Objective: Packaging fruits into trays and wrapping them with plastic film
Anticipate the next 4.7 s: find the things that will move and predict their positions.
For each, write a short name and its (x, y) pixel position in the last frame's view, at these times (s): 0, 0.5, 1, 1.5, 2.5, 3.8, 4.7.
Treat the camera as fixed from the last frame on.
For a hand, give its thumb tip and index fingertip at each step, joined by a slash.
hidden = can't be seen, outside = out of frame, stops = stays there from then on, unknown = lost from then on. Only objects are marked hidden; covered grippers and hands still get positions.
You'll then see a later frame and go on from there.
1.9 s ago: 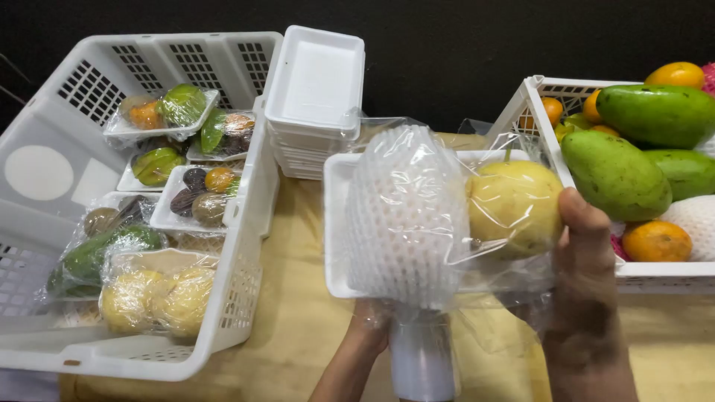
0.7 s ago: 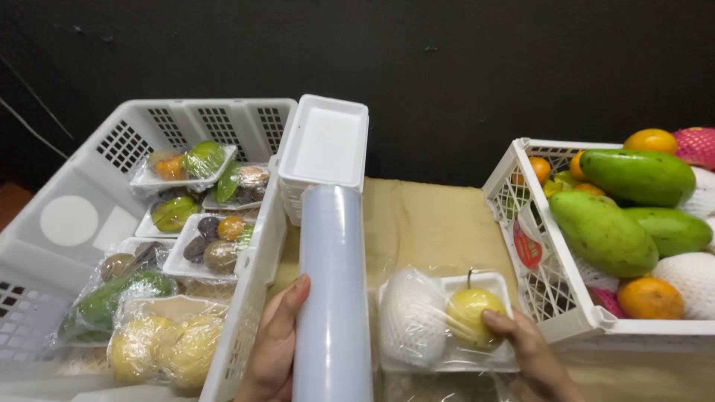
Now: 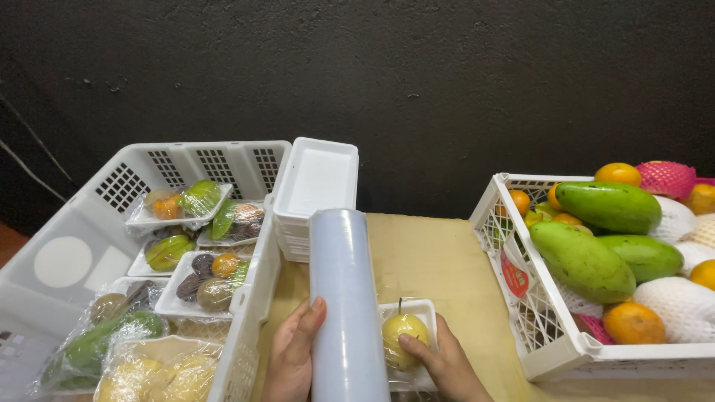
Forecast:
white foam tray with yellow pear and net-sleeved fruit: (389, 344) (403, 340) (403, 340) (368, 340) stops
roll of clear plastic film: (347, 318) (364, 317) (373, 316) (416, 312) (474, 327) (498, 336) (495, 334)
left hand: (320, 300)/(339, 297) (340, 299)/(357, 299) (324, 316)/(321, 278) (359, 339)/(348, 294) (436, 347)/(420, 289) (454, 367)/(451, 307) (472, 366)/(459, 292)
right hand: (404, 334)/(406, 312) (418, 313)/(429, 283) (384, 327)/(369, 282) (425, 329)/(430, 269) (466, 336)/(481, 275) (471, 322)/(461, 286) (484, 324)/(472, 313)

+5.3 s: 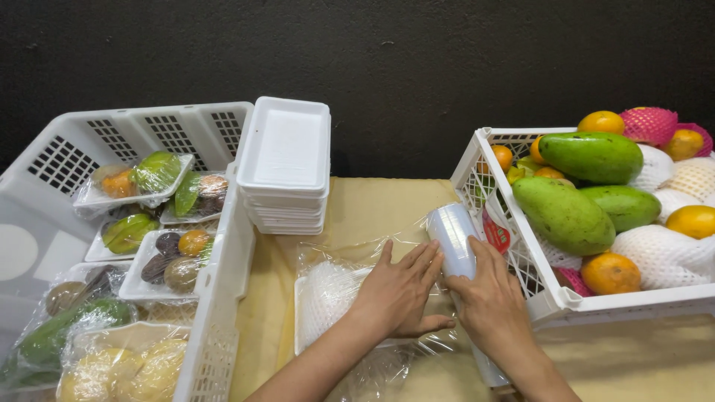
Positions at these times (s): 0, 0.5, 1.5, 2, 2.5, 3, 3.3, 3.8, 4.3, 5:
left hand: (456, 324)/(441, 255) (454, 324)/(440, 261) (451, 308)/(444, 300) (450, 299)/(446, 288) (439, 294)/(436, 298) (420, 287)/(419, 257) (305, 296)/(279, 287) (285, 296)/(287, 284) (291, 302)/(293, 309) (283, 329)/(284, 302)
right hand: (448, 292)/(445, 290) (461, 288)/(445, 280) (460, 285)/(444, 270) (460, 299)/(455, 290) (463, 292)/(466, 291) (464, 275)/(465, 240) (461, 282)/(465, 247) stops

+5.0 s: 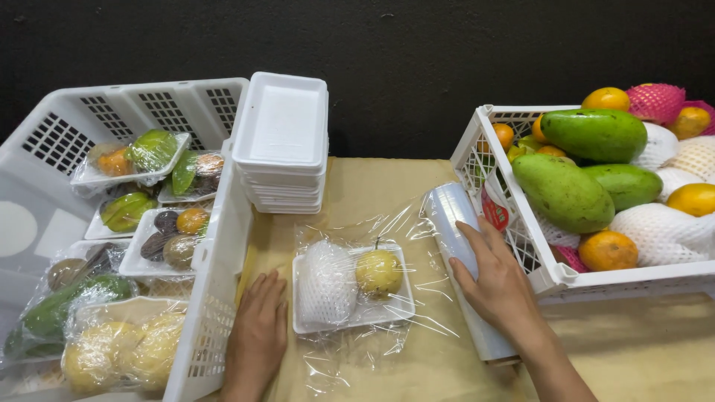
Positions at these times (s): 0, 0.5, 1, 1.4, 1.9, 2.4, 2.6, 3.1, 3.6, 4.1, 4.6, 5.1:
white foam tray with yellow pear and net-sleeved fruit: (353, 286) (353, 287) (353, 287) (355, 286) (336, 287) stops
left hand: (283, 305)/(283, 279) (284, 290)/(285, 274) (290, 285)/(291, 293) (298, 271)/(303, 286) (274, 270)/(283, 290) (266, 278)/(275, 267) (295, 272)/(285, 247) (439, 275)/(442, 262) (430, 287)/(424, 286) (439, 276)/(433, 270) (439, 280)/(435, 277) (439, 275)/(431, 272)
right hand: (456, 261)/(462, 225) (455, 263)/(461, 226) (455, 261)/(461, 225) (456, 262)/(463, 226) (456, 260)/(462, 224) (465, 255)/(457, 223) (459, 258)/(452, 225) (448, 266)/(451, 268) (447, 267)/(455, 269) (450, 276)/(447, 270) (452, 276)/(453, 272) (451, 269)/(448, 255)

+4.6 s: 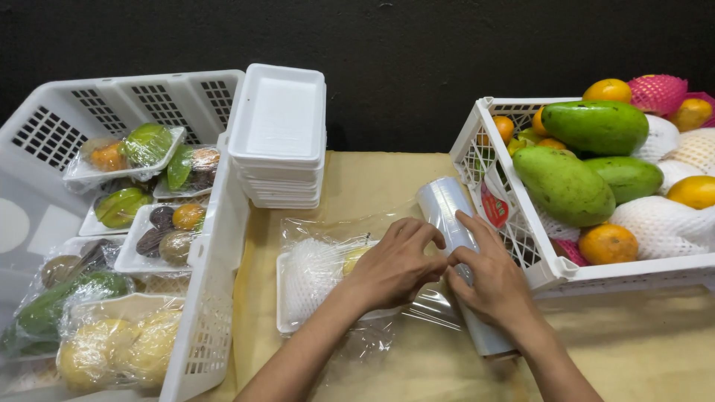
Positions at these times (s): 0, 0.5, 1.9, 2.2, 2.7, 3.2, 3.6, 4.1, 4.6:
roll of clear plastic film: (467, 265) (467, 265) (462, 264) (462, 265) (460, 265) (458, 267) (461, 266) (466, 258) (461, 247)
left hand: (438, 274)/(434, 272) (438, 270)/(429, 266) (432, 281)/(438, 284) (433, 278)/(440, 280) (427, 279)/(434, 284) (412, 306)/(425, 306) (440, 289)/(433, 283) (429, 301)/(424, 299) (431, 302)/(427, 299)
right hand: (451, 270)/(451, 266) (449, 263)/(446, 249) (464, 267)/(433, 252) (453, 267)/(438, 248) (450, 254)/(448, 254) (486, 226)/(463, 253) (449, 248)/(443, 225) (440, 238)/(444, 204) (437, 232)/(439, 195)

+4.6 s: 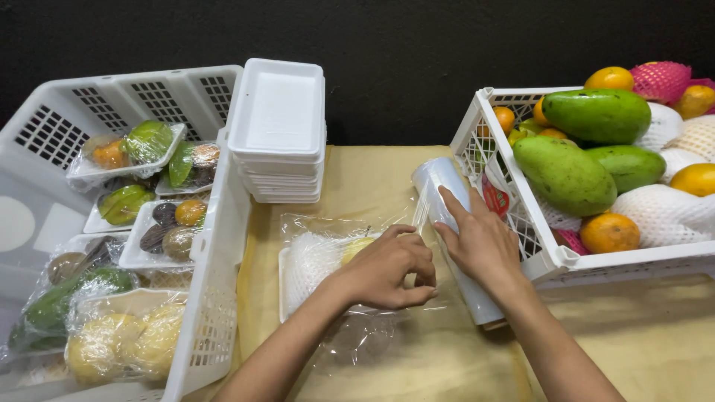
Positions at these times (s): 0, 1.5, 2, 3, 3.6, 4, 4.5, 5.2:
left hand: (432, 294)/(427, 292) (449, 321)/(448, 320) (455, 318)/(451, 323) (424, 234)/(418, 223) (399, 219)/(402, 221) (403, 227)/(403, 211) (390, 213)/(394, 201) (398, 207)/(395, 196)
right hand: (437, 226)/(439, 189) (466, 270)/(470, 274) (465, 286)/(475, 294) (437, 236)/(427, 202) (451, 215)/(452, 220) (441, 235)/(430, 191) (437, 204)/(442, 209) (416, 213)/(418, 187)

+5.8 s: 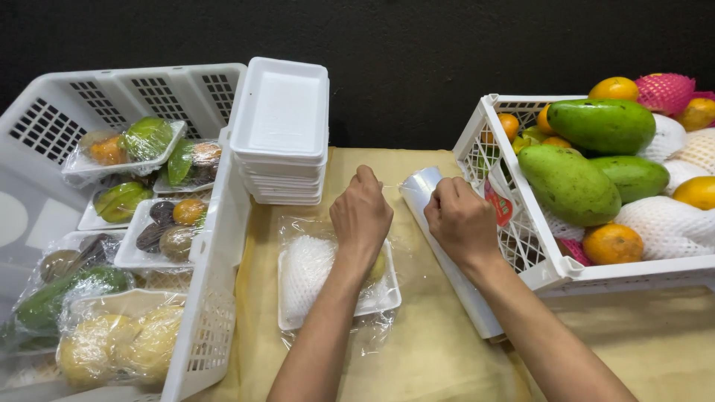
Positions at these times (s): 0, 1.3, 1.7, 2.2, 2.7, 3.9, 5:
white foam tray with yellow pear and net-sleeved fruit: (337, 279) (337, 279) (337, 280) (338, 279) (354, 265) (361, 281) (357, 279)
left hand: (376, 186)/(372, 188) (430, 228)/(424, 181) (410, 226)/(392, 222) (400, 229)/(395, 232) (384, 185)/(378, 191) (339, 211)/(320, 232) (336, 222)/(328, 226)
right hand: (442, 198)/(444, 206) (416, 263)/(423, 279) (411, 295)/(414, 297) (421, 294)/(417, 298) (430, 263)/(429, 269) (420, 227)/(411, 241) (401, 251)/(390, 224)

